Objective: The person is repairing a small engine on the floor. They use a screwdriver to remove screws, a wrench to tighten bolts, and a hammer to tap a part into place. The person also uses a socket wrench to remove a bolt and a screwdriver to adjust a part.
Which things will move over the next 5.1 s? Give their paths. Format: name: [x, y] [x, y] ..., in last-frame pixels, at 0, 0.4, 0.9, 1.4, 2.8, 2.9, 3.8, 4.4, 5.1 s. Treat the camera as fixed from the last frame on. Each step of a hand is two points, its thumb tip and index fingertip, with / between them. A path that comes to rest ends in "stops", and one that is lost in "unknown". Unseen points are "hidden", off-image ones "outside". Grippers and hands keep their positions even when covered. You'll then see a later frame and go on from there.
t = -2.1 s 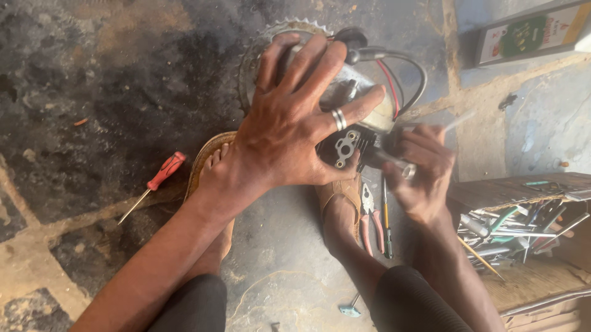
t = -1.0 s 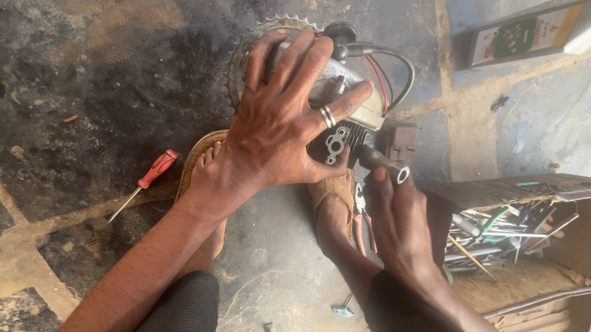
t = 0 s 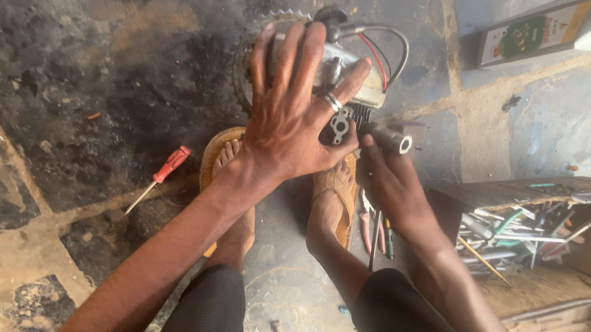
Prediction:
T-handle socket wrench: [388, 144] [396, 143] [384, 135] [381, 134] [388, 146] [388, 146] [393, 118] [379, 159] [397, 148]
left hand: [358, 136]/[367, 63] [351, 130]/[365, 63] [355, 136]/[361, 64] [351, 137]/[360, 72] [344, 145]/[369, 75] [341, 139]/[366, 77] [341, 134]/[373, 70] [343, 158]/[358, 63] [350, 145]/[361, 60]
right hand: [371, 141]/[366, 132] [397, 144]/[399, 133] [373, 131]/[380, 129] [365, 126]/[381, 128] [377, 160]/[374, 136] [373, 175]/[380, 145] [368, 154]/[388, 113] [373, 181]/[360, 170] [409, 149]/[404, 138]

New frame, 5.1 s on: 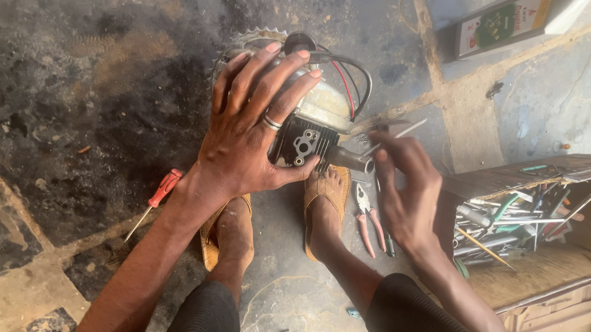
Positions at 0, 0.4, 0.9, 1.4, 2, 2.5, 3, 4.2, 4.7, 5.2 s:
T-handle socket wrench: [369, 152] [364, 112] [376, 102] [263, 176] [285, 209] [295, 218] [391, 184] hidden hidden hidden
left hand: [320, 156]/[314, 78] [319, 155]/[312, 79] [319, 156]/[313, 79] [325, 173]/[309, 80] [324, 160]/[308, 76] [322, 164]/[308, 77] [319, 157]/[308, 79] [317, 158]/[306, 81] [315, 159]/[306, 82] [328, 156]/[317, 71]
right hand: [380, 153]/[375, 142] [350, 166]/[398, 100] [347, 145]/[376, 91] [301, 172]/[302, 159] [317, 189]/[307, 178] [354, 188]/[341, 169] [379, 209]/[380, 205] [343, 160]/[339, 158] [340, 164]/[339, 157] [347, 175]/[347, 157]

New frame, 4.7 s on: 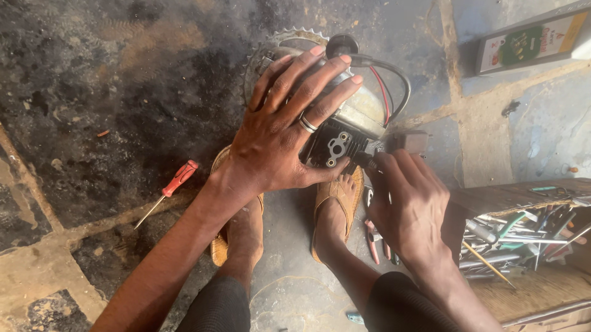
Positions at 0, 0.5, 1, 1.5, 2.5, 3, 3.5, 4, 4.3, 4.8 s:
small metal engine: [321, 103] [341, 98] hidden hidden [300, 109] [308, 114] [311, 107] stops
spark plug: [368, 161] hidden hidden hidden [406, 176] [348, 184] [304, 190] [287, 218] [277, 209] [267, 211]
left hand: [350, 162]/[354, 87] [363, 161]/[370, 77] unknown
right hand: [375, 169]/[375, 163] [377, 180]/[378, 163] [331, 161]/[341, 176] [350, 186]/[354, 168] [383, 159]/[386, 146] [304, 161]/[302, 148] [310, 205]/[311, 195] [302, 228]/[300, 223] [348, 219]/[342, 206] [380, 232]/[383, 227]

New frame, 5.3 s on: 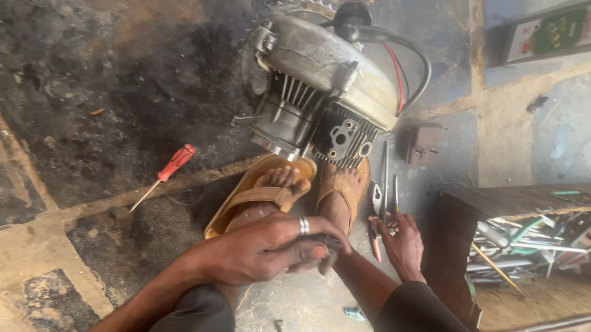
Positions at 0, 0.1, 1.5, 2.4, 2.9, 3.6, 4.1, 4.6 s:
spark plug: [325, 244] [331, 246] [344, 249] [308, 236] [297, 233] [292, 232] [288, 228] [358, 220]
left hand: [322, 250]/[341, 247] [329, 255]/[350, 251] [330, 240]/[340, 256] [355, 201]/[356, 202] [294, 235]/[299, 231] [291, 238]/[295, 231] [290, 229]/[293, 223] [367, 226]/[372, 230]
right hand: [378, 220]/[390, 219] [378, 221]/[392, 217] [372, 208]/[384, 181] [503, 235]/[520, 231] [520, 206]/[536, 202] [515, 198]/[523, 195] [576, 229]/[580, 227] [409, 275]/[400, 248]

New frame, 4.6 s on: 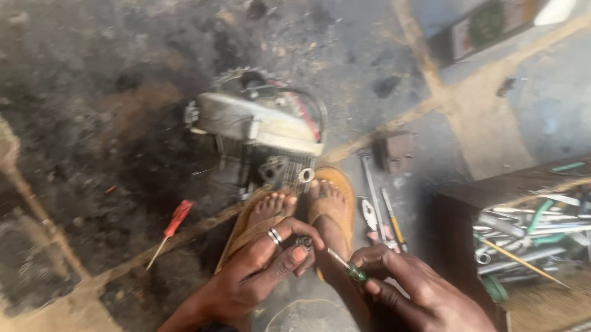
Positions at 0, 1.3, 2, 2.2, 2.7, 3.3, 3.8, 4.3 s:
spark plug: [303, 243] [282, 223] [275, 215] [275, 215] [271, 213] [268, 210] [278, 225] [286, 234]
small green screwdriver: [351, 268] [322, 240] [304, 224] [304, 224] [298, 221] [309, 224] [330, 224] [361, 234]
left hand: [306, 247]/[320, 251] [283, 229]/[293, 220] [277, 221]/[287, 216] [277, 221]/[288, 216] [270, 216]/[284, 220] [269, 215]/[281, 209] [295, 235]/[288, 215] [296, 244]/[295, 230]
right hand: [376, 289]/[365, 264] [317, 253]/[314, 226] [308, 231]/[300, 231] [311, 229]/[300, 238] [306, 222]/[310, 241] [315, 231]/[307, 231] [328, 231]/[316, 213] [356, 233]/[361, 217]

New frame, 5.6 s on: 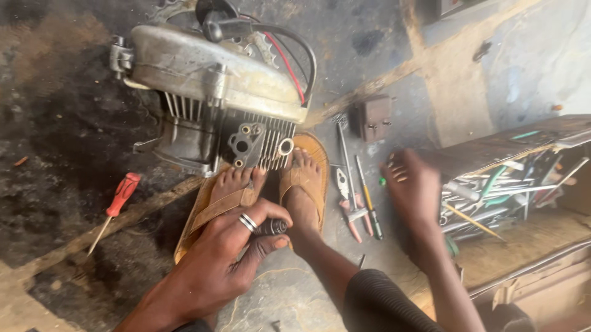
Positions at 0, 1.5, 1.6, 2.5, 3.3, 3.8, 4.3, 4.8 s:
T-handle socket wrench: [349, 175] [349, 175] [349, 175] [354, 149] [351, 139] stops
spark plug: [272, 227] hidden hidden hidden [282, 222] [280, 222] [284, 220] [275, 214]
small green screwdriver: [383, 180] [389, 167] stops
pink-handled pliers: [350, 203] [350, 203] [361, 184] [407, 218] [341, 226] [341, 220] [366, 217] [300, 217]
right hand: [384, 165]/[391, 159] [324, 184]/[335, 168] [325, 186]/[340, 174] [393, 177]/[367, 176] [359, 234]/[357, 200] [368, 231]/[362, 203] [369, 237]/[362, 208] [337, 241]/[327, 210]

